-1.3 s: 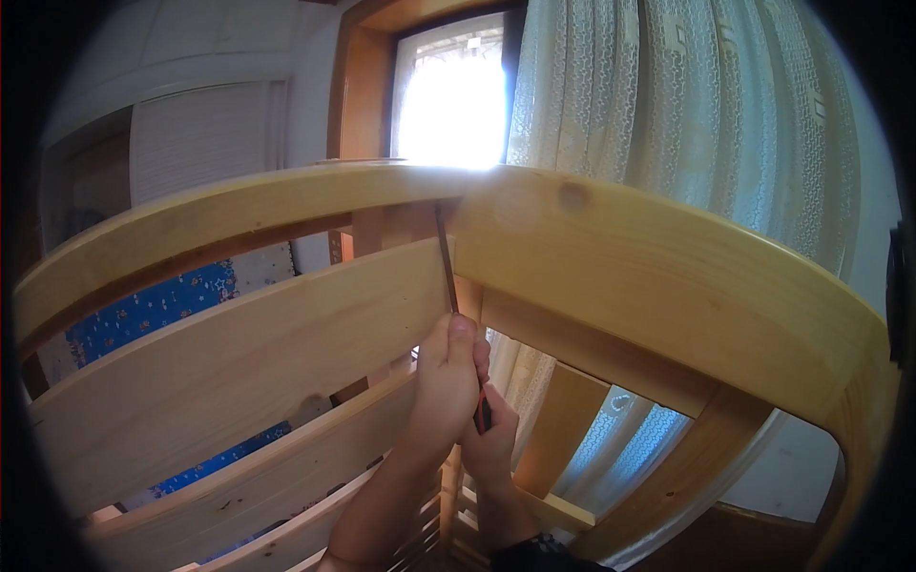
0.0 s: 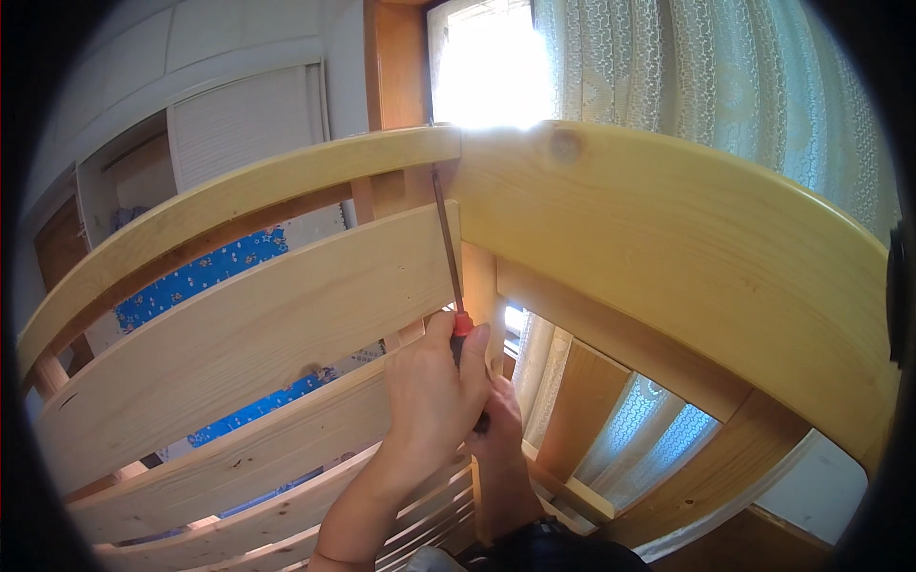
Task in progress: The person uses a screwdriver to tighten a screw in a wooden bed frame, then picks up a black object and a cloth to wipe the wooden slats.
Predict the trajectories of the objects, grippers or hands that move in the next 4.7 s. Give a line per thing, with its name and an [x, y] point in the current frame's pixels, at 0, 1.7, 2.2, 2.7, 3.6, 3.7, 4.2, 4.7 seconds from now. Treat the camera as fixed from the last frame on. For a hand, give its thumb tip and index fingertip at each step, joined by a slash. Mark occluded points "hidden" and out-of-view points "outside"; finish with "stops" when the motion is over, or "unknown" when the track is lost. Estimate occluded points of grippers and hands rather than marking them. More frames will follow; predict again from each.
left hand: [480, 328]/[463, 334] [476, 336]/[463, 331] [481, 340]/[465, 322] [477, 345]/[466, 322] [477, 344]/[461, 318] stops
right hand: [480, 374]/[453, 384] [471, 371]/[457, 384] [482, 375]/[460, 382] [500, 368]/[466, 394] [491, 373]/[457, 391] [473, 374]/[457, 384] [503, 372]/[461, 398] [463, 371]/[466, 373]

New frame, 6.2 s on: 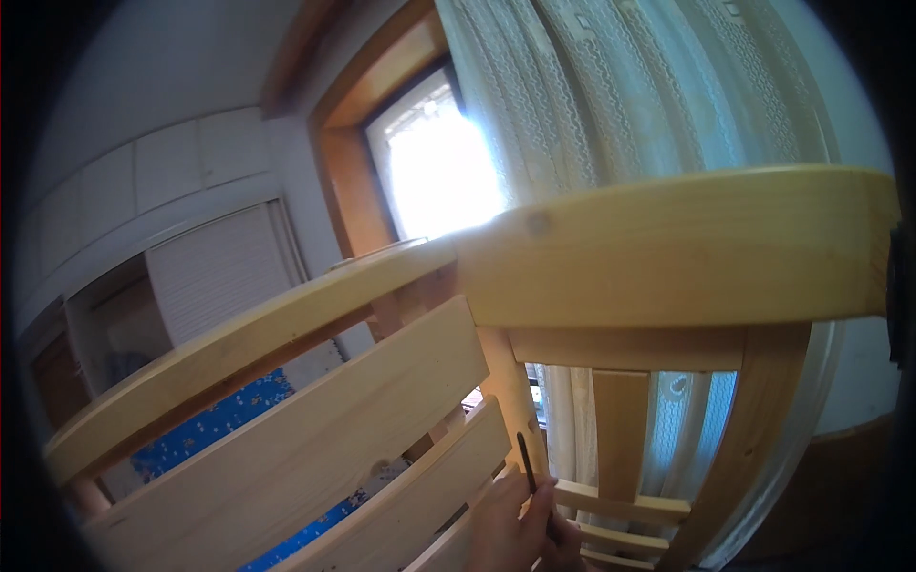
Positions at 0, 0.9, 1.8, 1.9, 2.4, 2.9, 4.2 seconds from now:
red and black screwdriver: [538, 503] [604, 527] [640, 547] [640, 545] [632, 553] [641, 547] [613, 554]
left hand: [538, 483]/[541, 483] [417, 286]/[381, 256] [422, 268]/[402, 247] [422, 268]/[402, 249] [409, 236]/[390, 235] [423, 256]/[410, 258] [241, 530]/[162, 535]
right hand: [532, 537]/[538, 508] [622, 547]/[614, 559] [659, 563]/outside [660, 562]/outside [651, 569]/outside [656, 570]/outside [632, 569]/outside

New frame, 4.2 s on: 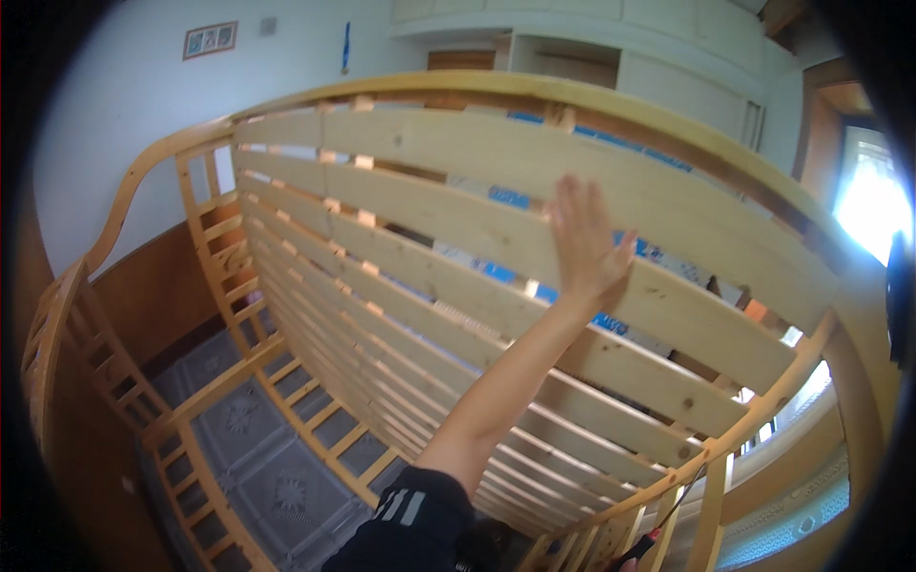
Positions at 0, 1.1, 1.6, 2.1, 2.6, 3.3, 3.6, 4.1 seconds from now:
red and black screwdriver: [654, 535] [285, 429] [206, 369] [67, 324] hidden hidden hidden hidden
left hand: [623, 234]/[586, 182] [284, 463]/[289, 460] [192, 430]/[192, 428] unknown
right hand: [636, 556]/[619, 552] [308, 435]/[287, 441] [216, 372]/[211, 386] [80, 330]/[80, 344] unknown

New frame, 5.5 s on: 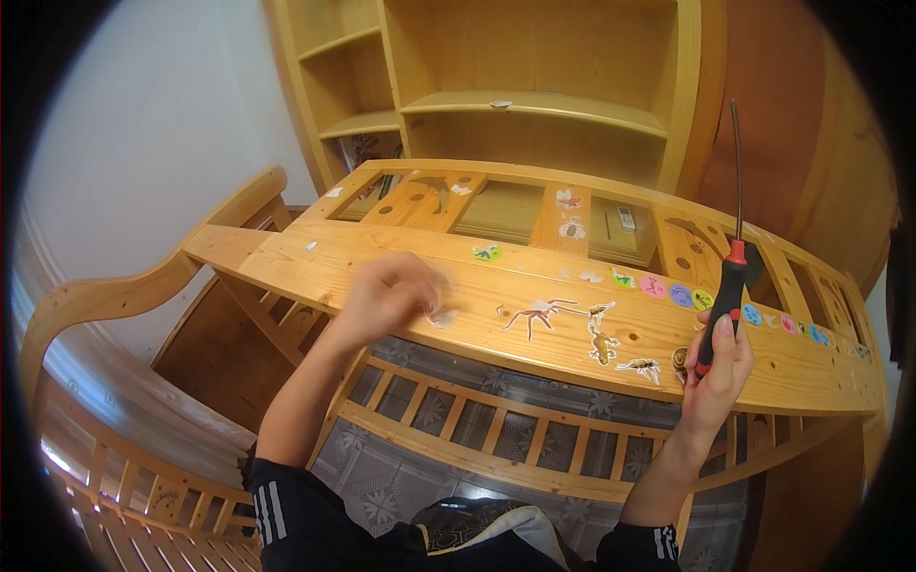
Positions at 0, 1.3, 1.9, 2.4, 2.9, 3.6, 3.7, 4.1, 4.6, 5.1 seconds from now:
red and black screwdriver: [737, 252] [748, 258] [756, 260] [752, 245] [748, 238] [560, 202] [462, 188] [420, 182] [405, 187] [403, 186]
round pink and white sticker: [439, 315] [450, 293] [312, 313] [294, 424] [315, 467] hidden hidden hidden hidden hidden
left hand: [407, 263]/[407, 275] [442, 302]/[444, 291] [303, 324]/[319, 322] [294, 427]/[292, 429] [304, 466]/[307, 472] [231, 484]/[237, 480] [227, 489]/[228, 478] [238, 501]/[234, 493] [290, 488]/[291, 481] outside
right hand: [730, 313]/[706, 315] [736, 319]/[714, 317] [746, 322]/[720, 319] [750, 311]/[719, 303] [749, 299]/[722, 294] [573, 266]/[567, 260] [476, 248]/[476, 252] [424, 232]/[431, 247] [414, 233]/[426, 256] [410, 231]/[424, 250]

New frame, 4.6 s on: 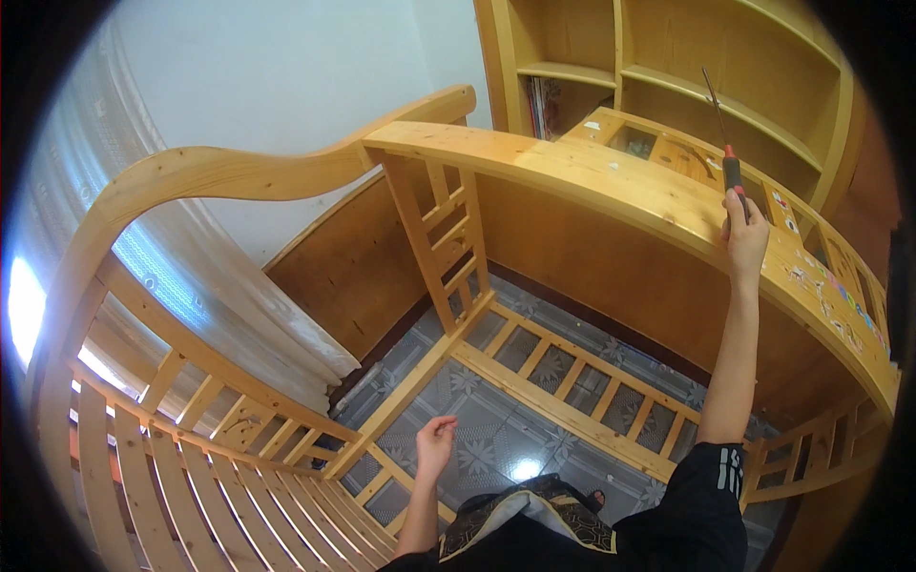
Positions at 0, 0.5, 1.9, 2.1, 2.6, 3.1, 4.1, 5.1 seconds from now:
red and black screwdriver: [728, 152] [729, 150] [724, 153] [734, 158] [549, 317] [510, 326] [455, 226] [607, 125]
left hand: [451, 426]/[455, 418] outside outside outside [572, 414]/[576, 370] [531, 381]/[539, 350] [400, 182]/[400, 169] [592, 152]/[584, 154]
right hand: [732, 190]/[727, 210] [731, 187]/[725, 205] [724, 190]/[722, 207] [733, 197]/[729, 211] [533, 368]/[519, 352] [504, 376]/[499, 357] [450, 253]/[455, 251] [574, 157]/[583, 165]

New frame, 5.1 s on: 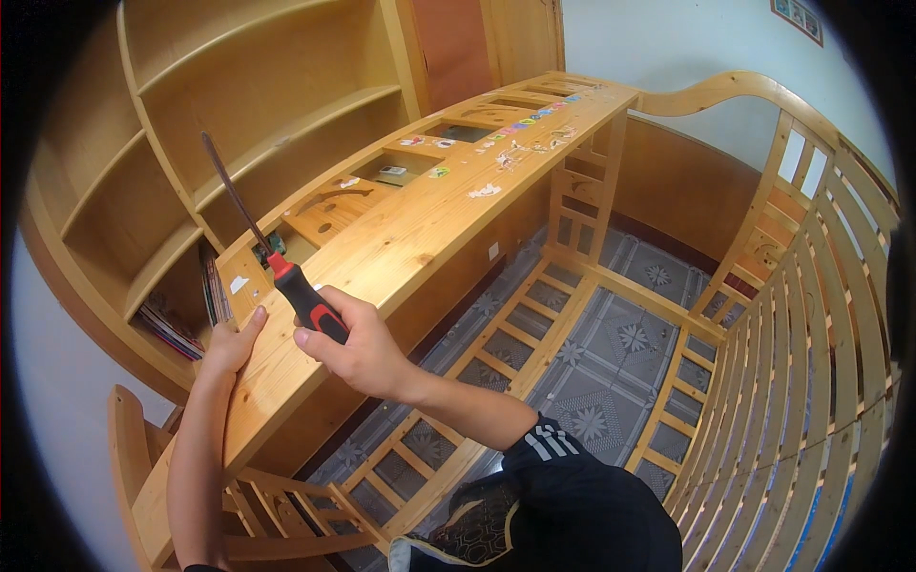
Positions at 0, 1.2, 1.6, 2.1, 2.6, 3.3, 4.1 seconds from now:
red and black screwdriver: [279, 265] [379, 191] [400, 180] [407, 179] [405, 179] [327, 184] [316, 188]
left hand: [265, 310]/[254, 321] [258, 311]/[276, 331] [256, 314]/[275, 330] [258, 313]/[279, 331] [267, 313]/[285, 328] [255, 319]/[264, 332] [233, 398]/[225, 363]
right hand: [297, 336]/[308, 330] [368, 253]/[373, 242] [384, 246]/[387, 232] [387, 245]/[389, 229] [386, 242]/[391, 232] [334, 242]/[354, 246] [326, 243]/[348, 241]

